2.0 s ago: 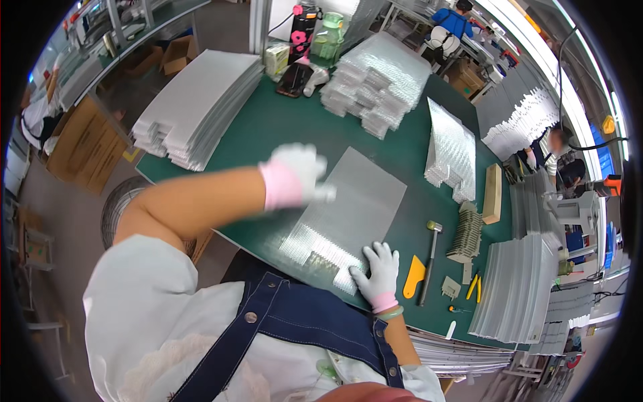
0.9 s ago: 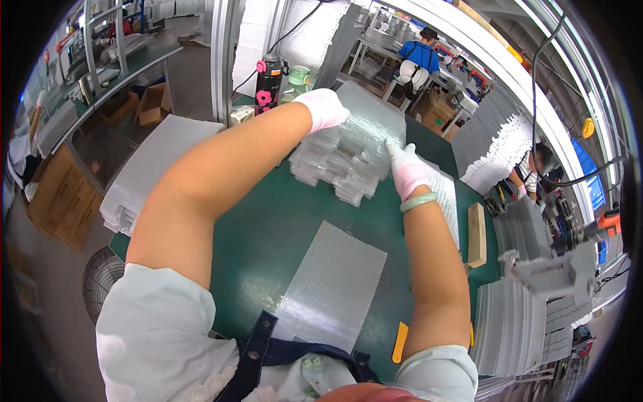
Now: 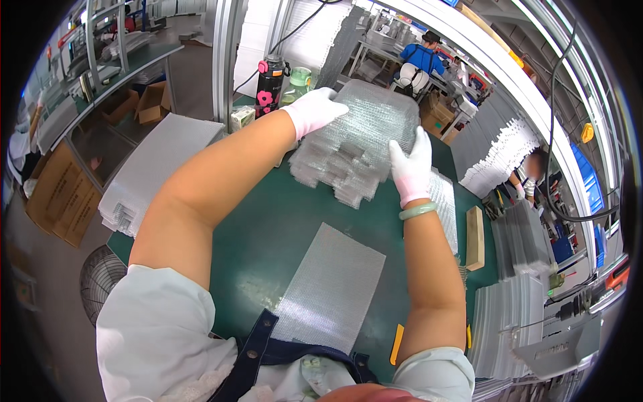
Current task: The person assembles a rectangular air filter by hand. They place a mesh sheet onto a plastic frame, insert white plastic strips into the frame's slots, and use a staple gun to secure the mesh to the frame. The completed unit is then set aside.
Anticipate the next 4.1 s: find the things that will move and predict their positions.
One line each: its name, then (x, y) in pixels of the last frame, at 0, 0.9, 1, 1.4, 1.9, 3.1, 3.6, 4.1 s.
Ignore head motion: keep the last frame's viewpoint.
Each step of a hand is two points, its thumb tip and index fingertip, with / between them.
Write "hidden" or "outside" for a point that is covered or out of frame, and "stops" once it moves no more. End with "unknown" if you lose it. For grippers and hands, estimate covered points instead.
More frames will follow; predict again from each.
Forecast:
coarse silver mesh sheet: (372, 119) (392, 98) (382, 94) (392, 51) (324, 320) (313, 334) (316, 330) (316, 319)
left hand: (344, 107)/(334, 100) (367, 99)/(350, 63) (364, 88)/(346, 60) (322, 49)/(331, 33) (290, 284)/(283, 266) (285, 310)/(277, 288) (281, 309)/(273, 288) (290, 306)/(276, 292)
right hand: (394, 141)/(422, 127) (416, 138)/(443, 125) (411, 140)/(434, 130) (415, 149)/(418, 145) (363, 326)/(374, 318) (362, 333)/(357, 331) (351, 340)/(347, 338) (344, 336)/(355, 336)

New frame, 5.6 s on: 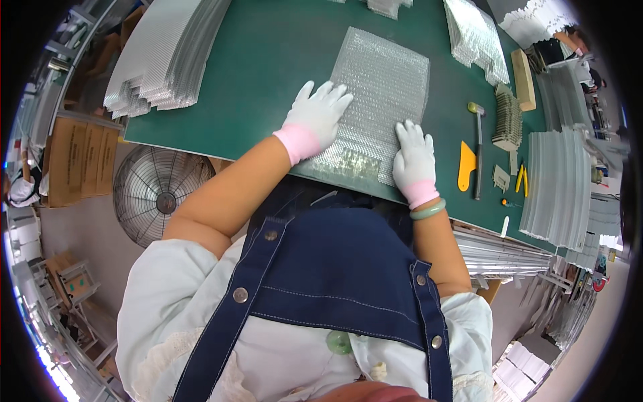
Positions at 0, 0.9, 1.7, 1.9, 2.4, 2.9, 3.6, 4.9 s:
shiny silver mesh sheet: (475, 35) (475, 35) (475, 35) (475, 35) (475, 35) (475, 35) (472, 17) (407, 98)
left hand: (331, 117)/(349, 94) (347, 57)/(334, 59) (336, 64)/(327, 53) (335, 70)/(349, 54) (412, 113)/(418, 94) (361, 83)/(364, 57) (373, 90)/(370, 60) (366, 106)/(332, 79)
right hand: (389, 152)/(402, 125) (375, 155)/(404, 120) unknown

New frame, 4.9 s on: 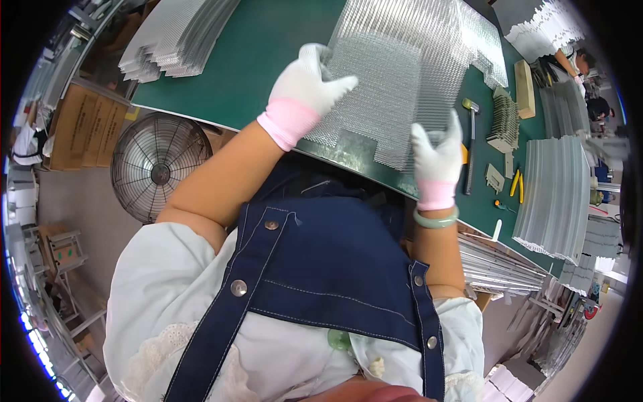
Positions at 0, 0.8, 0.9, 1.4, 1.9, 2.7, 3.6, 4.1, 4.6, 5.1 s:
shiny silver mesh sheet: (394, 75) (370, 93) (370, 91) (370, 92) (371, 92) (360, 116) (359, 121) (361, 120) (361, 120) (382, 108)
gray plastic latch: (494, 178) (494, 178) (494, 178) (494, 178) (494, 178) (482, 160) (352, 179) (349, 177) (351, 174) (358, 168)
left hand: (354, 80)/(326, 57) (340, 96)/(310, 87) (342, 98)/(314, 88) (338, 110)/(311, 86) (334, 168)/(335, 132) (324, 150)/(328, 162) (328, 158)/(337, 158) (335, 174)/(334, 175) (334, 169)/(336, 174) (361, 143)/(382, 127)
right hand: (413, 127)/(447, 114) (395, 131)/(422, 139) (390, 131)/(415, 139) (391, 141)/(423, 137) (383, 143)/(388, 146) (494, 167)/(498, 161) (364, 189)/(360, 184) (379, 179)/(370, 175) (380, 181)/(372, 181) (358, 172)/(343, 180)

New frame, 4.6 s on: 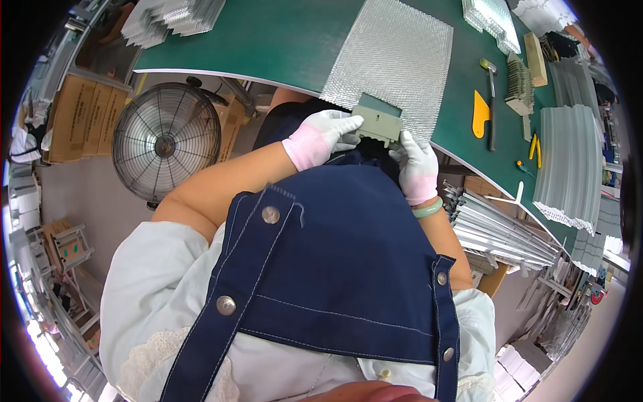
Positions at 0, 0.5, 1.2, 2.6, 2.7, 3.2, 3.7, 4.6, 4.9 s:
shiny silver mesh sheet: (392, 65) (405, 60) (403, 62) (397, 69) (402, 66) (400, 70) (410, 60) stops
gray plastic latch: (377, 126) (384, 119) (387, 113) (395, 129) (398, 125) (394, 123) (407, 111) stops
bendable silver-white frame strip: hidden hidden hidden hidden hidden hidden (487, 235) (500, 163) (443, 213)
left hand: (361, 117)/(361, 126) (386, 94)/(406, 79) (401, 101)/(416, 72) (362, 16)/(363, 20) (369, 1)/(374, 14) (380, 62)/(381, 35) (382, 56)/(393, 32) (402, 22)/(441, 77) outside/(327, 3)
right hand: (407, 133)/(398, 134) (386, 122)/(368, 133) (388, 115)/(369, 128) (435, 79)/(453, 77) (439, 75)/(448, 71) (450, 93)/(470, 88) (474, 227)/(471, 238) (506, 199)/(500, 186) (530, 229)/(557, 234)

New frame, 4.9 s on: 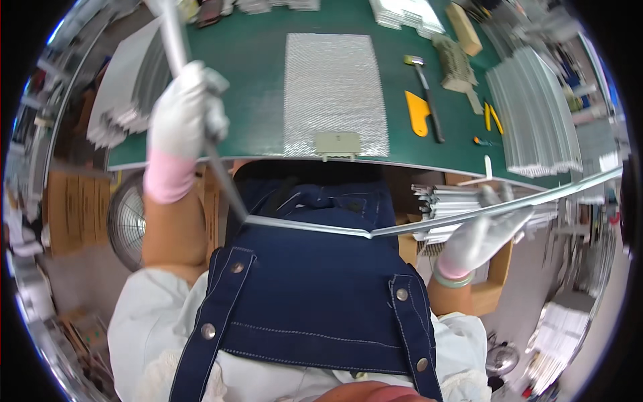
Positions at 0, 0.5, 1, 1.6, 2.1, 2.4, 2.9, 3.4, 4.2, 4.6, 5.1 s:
bendable silver-white frame strip: (370, 234) (389, 190) (375, 214) (369, 206) (365, 197) (373, 189) (373, 189) (370, 192) (369, 204) (363, 205) (370, 202)
left hand: (193, 68)/(220, 88) (286, 136)/(279, 117) (283, 181)/(277, 190) (266, 167)/(272, 174) (258, 196)/(261, 200) (265, 164)/(272, 168) (261, 165)/(271, 172) (269, 173)/(276, 169) (255, 184)/(265, 182) (254, 183)/(260, 182) (261, 191)/(268, 182)
right hand: (491, 205)/(528, 194) (386, 138)/(410, 99) (368, 168)/(385, 141) (368, 174)/(367, 175) (359, 189)/(362, 185) (367, 157)/(365, 163) (370, 169)/(366, 169) (365, 164)/(362, 169) (362, 178)/(360, 181) (364, 178)/(358, 182) (362, 171)/(360, 178)

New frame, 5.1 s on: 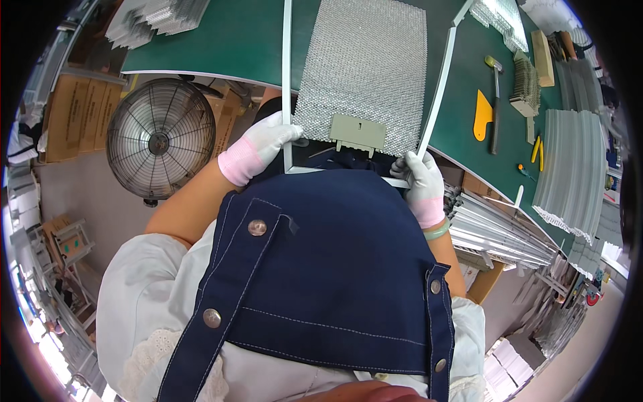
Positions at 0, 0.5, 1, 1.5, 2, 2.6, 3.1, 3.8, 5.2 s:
shiny silver mesh sheet: (365, 70) (365, 70) (365, 70) (365, 69) (366, 79) (372, 81) (367, 84) (366, 91) (363, 96)
gray plastic latch: (358, 132) (358, 132) (358, 132) (354, 127) (356, 141) (359, 133) (355, 137) (354, 144) (352, 149)
bendable silver-white frame strip: (410, 185) (408, 174) (409, 176) (405, 179) (408, 174) (411, 170) (409, 171) (406, 175) (407, 180)
left hand: (297, 132)/(307, 125) (303, 105)/(312, 97) (307, 124)/(304, 132) (306, 106)/(316, 91) (313, 105)/(320, 107) (331, 107)/(336, 99) (326, 101)/(334, 96) (324, 127)/(330, 121) (326, 126)/(334, 121)
right hand: (412, 150)/(405, 155) (411, 141)/(408, 141) (413, 144)/(410, 142) (405, 146)/(402, 144) (408, 144)/(403, 140) (410, 133)/(408, 132) (403, 138)/(398, 132) (395, 151)/(385, 151) (394, 160)/(380, 158)

